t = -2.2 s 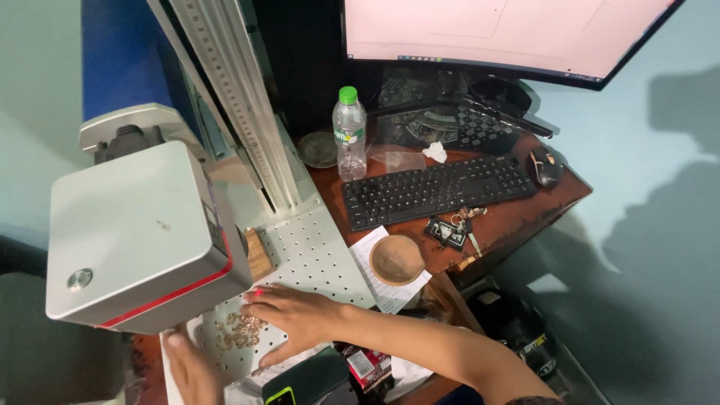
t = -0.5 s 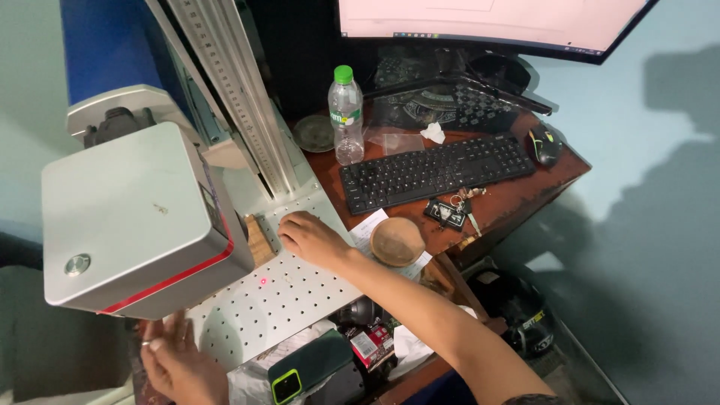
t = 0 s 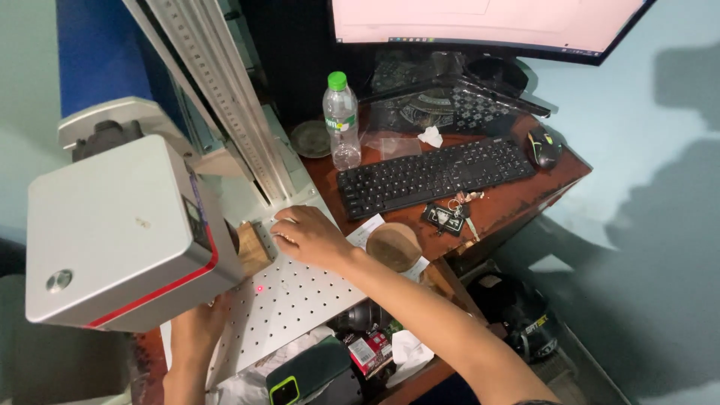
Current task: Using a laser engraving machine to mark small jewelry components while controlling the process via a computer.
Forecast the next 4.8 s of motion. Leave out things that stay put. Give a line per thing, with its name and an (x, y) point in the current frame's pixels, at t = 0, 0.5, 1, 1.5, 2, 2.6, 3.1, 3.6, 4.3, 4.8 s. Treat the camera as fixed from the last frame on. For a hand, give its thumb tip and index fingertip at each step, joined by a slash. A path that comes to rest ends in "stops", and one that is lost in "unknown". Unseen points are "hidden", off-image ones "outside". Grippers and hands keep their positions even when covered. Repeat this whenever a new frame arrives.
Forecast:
left hand: (222, 292)/(216, 301) (265, 284)/(263, 273) (399, 228)/(387, 205) (390, 227)/(385, 207) (381, 228)/(377, 210) (378, 227)/(373, 212) stops
right hand: (277, 238)/(275, 234) (448, 169)/(443, 165) (545, 139)/(554, 129) (533, 143)/(549, 126) (534, 142)/(550, 128) (534, 142)/(547, 128) (535, 144)/(552, 127) (536, 142)/(550, 130) (533, 142)/(549, 124) (533, 137)/(543, 125)

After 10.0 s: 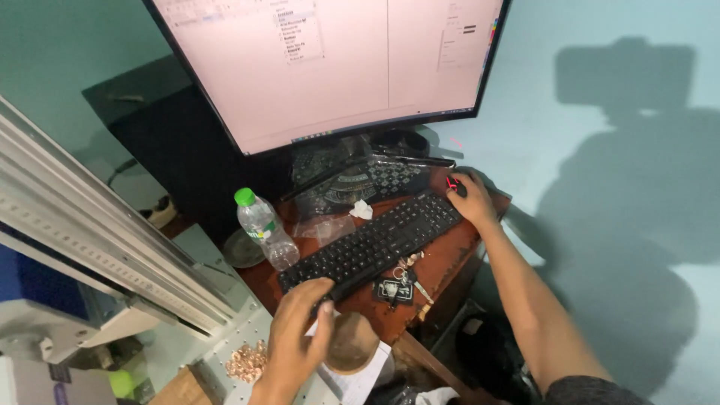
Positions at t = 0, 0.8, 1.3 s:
left hand: (327, 310)/(329, 288) (319, 308)/(314, 291) (319, 308)/(314, 292)

